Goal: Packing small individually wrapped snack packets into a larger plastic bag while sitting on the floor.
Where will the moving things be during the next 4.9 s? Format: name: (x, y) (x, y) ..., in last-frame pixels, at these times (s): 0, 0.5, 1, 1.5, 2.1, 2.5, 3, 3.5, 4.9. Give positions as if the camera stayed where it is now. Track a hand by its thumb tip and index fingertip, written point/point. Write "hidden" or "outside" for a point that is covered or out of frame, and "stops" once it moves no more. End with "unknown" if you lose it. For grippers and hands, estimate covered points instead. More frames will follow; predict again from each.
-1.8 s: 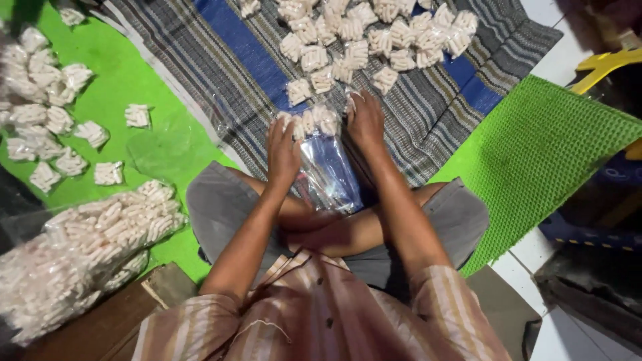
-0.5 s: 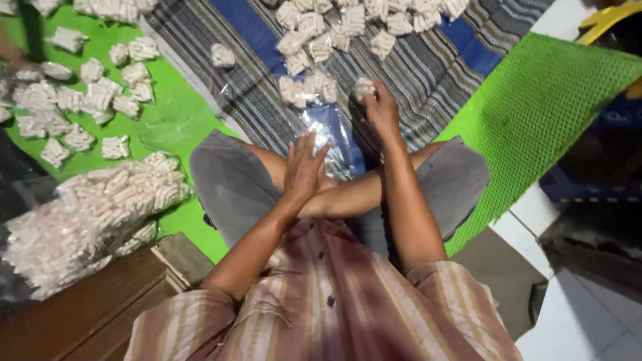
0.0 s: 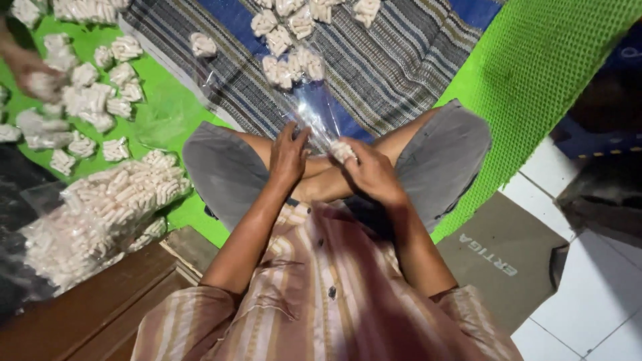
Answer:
clear plastic bag being filled: (306, 100) (308, 98) (306, 93) (309, 87) (306, 86) (298, 86) (301, 97) (298, 97) (312, 104)
small white snack packet: (342, 151) (320, 153) (321, 129) (318, 129) (311, 95) (298, 95) (298, 97) (289, 100) (285, 93)
left hand: (306, 149)/(309, 132) (302, 143)/(308, 130) (303, 148)/(306, 127) (303, 123)/(304, 107) (312, 123)/(313, 108) (315, 126)/(317, 111) (253, 85)/(252, 85) (265, 82)/(273, 81) (284, 80)/(286, 84)
right hand: (349, 159)/(341, 140) (325, 161)/(321, 140) (328, 134)/(328, 112) (320, 138)/(323, 122) (310, 102)/(314, 98) (301, 99)/(296, 88) (296, 106)/(302, 105) (294, 111)/(295, 99) (345, 114)/(340, 109)

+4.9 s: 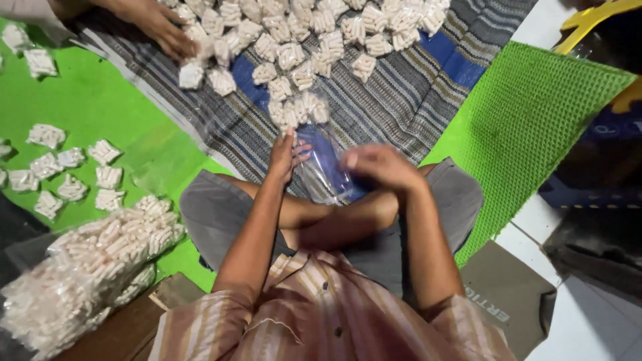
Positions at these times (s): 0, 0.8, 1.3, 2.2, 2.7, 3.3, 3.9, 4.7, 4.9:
clear plastic bag being filled: (313, 146) (312, 145) (309, 152) (303, 144) (303, 137) (303, 140) (309, 149) stops
small white snack packet: (363, 66) (371, 91) (334, 209) (306, 144) (303, 135) (306, 135) stops
small white snack packet: (321, 64) (321, 64) (321, 64) (321, 64) (321, 64) (321, 64) (321, 64) (365, 140) (355, 197)
left hand: (287, 125)/(288, 127) (293, 145)/(280, 140) (301, 190)/(304, 167) (307, 188)/(314, 178) (307, 187)/(310, 182) (283, 165)/(301, 143) (282, 165)/(302, 140) (300, 163)/(300, 140) (328, 202)/(321, 164)
right hand: (347, 162)/(342, 156) (368, 102)/(376, 81) (340, 223)/(335, 198) (303, 158)/(310, 138) (306, 148)/(309, 131) (315, 147)/(310, 153) (344, 100)/(348, 83) (360, 149)/(373, 135) (355, 210)/(361, 192)

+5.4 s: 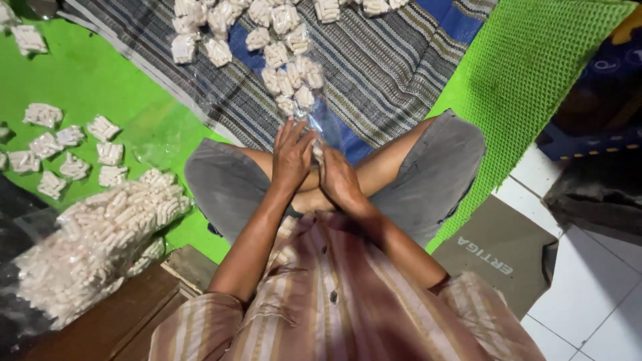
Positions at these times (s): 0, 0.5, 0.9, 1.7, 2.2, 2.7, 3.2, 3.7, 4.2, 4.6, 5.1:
small white snack packet: (319, 150) (321, 120) (318, 112) (314, 106) (315, 103) (311, 93) (301, 89) (301, 89) hidden hidden hidden
small white snack packet: (375, 5) (375, 5) (375, 5) (375, 5) (375, 5) (375, 5) (375, 5) (375, 5) outside (375, 31) (384, 59)
left hand: (311, 143)/(315, 137) (320, 143)/(322, 136) (321, 148)/(322, 134) (295, 121)/(301, 105) (307, 81)/(305, 66) (309, 78)/(310, 59) (291, 99)/(286, 75) (283, 100)/(264, 83) (299, 119)/(277, 93) (321, 140)/(299, 103) (330, 152)/(309, 114)
right hand: (322, 163)/(318, 149) (332, 113)/(329, 109) (307, 118)/(323, 104) (316, 119)/(321, 103) (315, 110)/(324, 100) (307, 99)/(309, 89) (309, 104)/(314, 87) (352, 116)/(348, 112) (367, 13)/outside (375, 40)/(375, 27) (385, 69)/(388, 48)

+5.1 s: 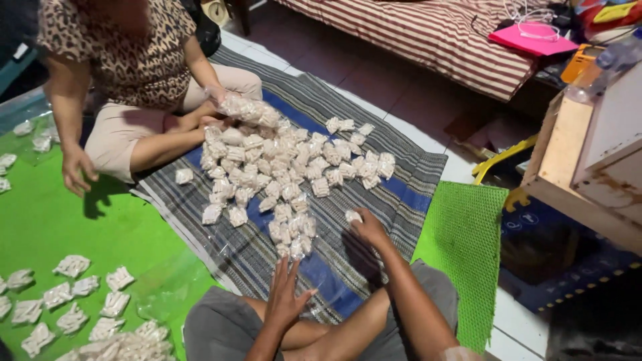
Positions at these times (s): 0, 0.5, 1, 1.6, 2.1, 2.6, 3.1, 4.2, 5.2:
clear plastic bag being filled: (301, 256) (300, 262) (300, 251) (298, 246) (298, 244) (305, 242) stops
small white snack packet: (353, 217) (361, 264) (324, 307) (316, 272) (318, 253) (323, 241) (314, 241) (320, 233) (313, 230)
left hand: (315, 291)/(297, 258) (301, 303)/(305, 269) (302, 277)/(309, 266) (310, 272)/(311, 264) (311, 273)/(314, 264) (310, 269)/(313, 261) (307, 227)/(311, 215) (326, 249)/(328, 240) (304, 227)/(307, 214)
right hand: (355, 224)/(355, 210) (367, 255)/(356, 253) (321, 318)/(323, 290) (312, 282)/(322, 259) (315, 259)/(325, 244) (320, 248)/(330, 240) (312, 254)/(323, 239) (312, 256)/(319, 238) (307, 244)/(319, 232)

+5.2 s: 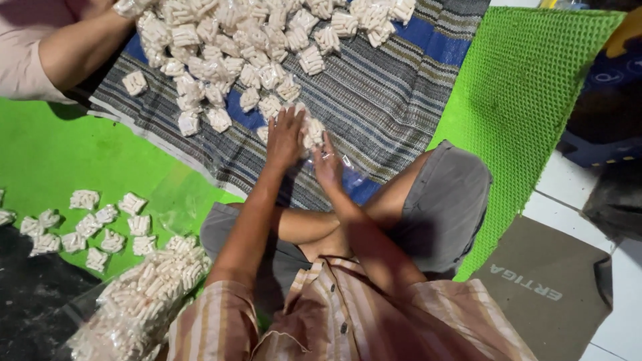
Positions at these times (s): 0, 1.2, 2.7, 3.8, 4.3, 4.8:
clear plastic bag being filled: (309, 148) (309, 151) (323, 165) (321, 164) (317, 163) (311, 166)
pair of white snack packets: (380, 31) (380, 31) (392, 89) (373, 138) (350, 201) (335, 181)
left hand: (303, 130)/(304, 112) (316, 140)/(318, 125) (297, 152)/(286, 132) (331, 205)/(325, 184) (324, 206)/(324, 194) (325, 202)/(323, 192)
right hand: (312, 149)/(324, 131) (326, 179)/(328, 167) (388, 97)/(393, 82) (384, 140)/(384, 114) (361, 209)/(355, 184) (343, 190)/(343, 167)

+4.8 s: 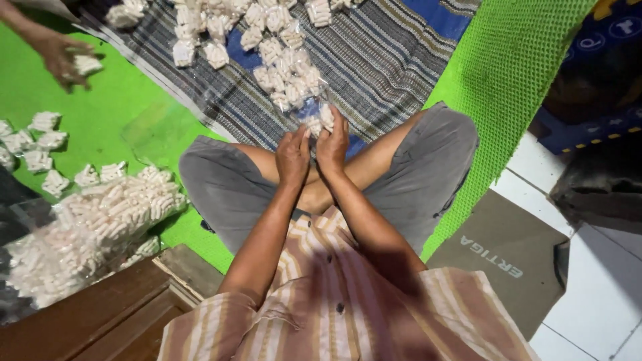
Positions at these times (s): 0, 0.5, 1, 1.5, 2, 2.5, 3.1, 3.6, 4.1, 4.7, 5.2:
pair of white snack packets: (320, 121) (318, 125) (319, 138) (319, 133) (317, 132) (316, 130) (301, 117) (298, 120) (292, 121) (290, 117) (290, 115)
left hand: (307, 138)/(306, 128) (303, 139)/(301, 126) (301, 142)/(298, 125) (302, 144)/(303, 129) (307, 144)/(306, 133) (305, 142)/(305, 130) (300, 144)/(303, 130) (288, 124)/(269, 107) (263, 99)/(260, 96) (275, 105)/(263, 98) (285, 113)/(263, 106)
right hand: (326, 132)/(331, 105) (315, 128)/(327, 111) (324, 161)/(323, 144) (316, 143)/(325, 136) (315, 139)/(327, 126) (310, 139)/(321, 124) (302, 129)/(308, 106) (292, 128)/(309, 105) (288, 136)/(298, 105) (289, 131)/(296, 105) (289, 130)/(295, 104)

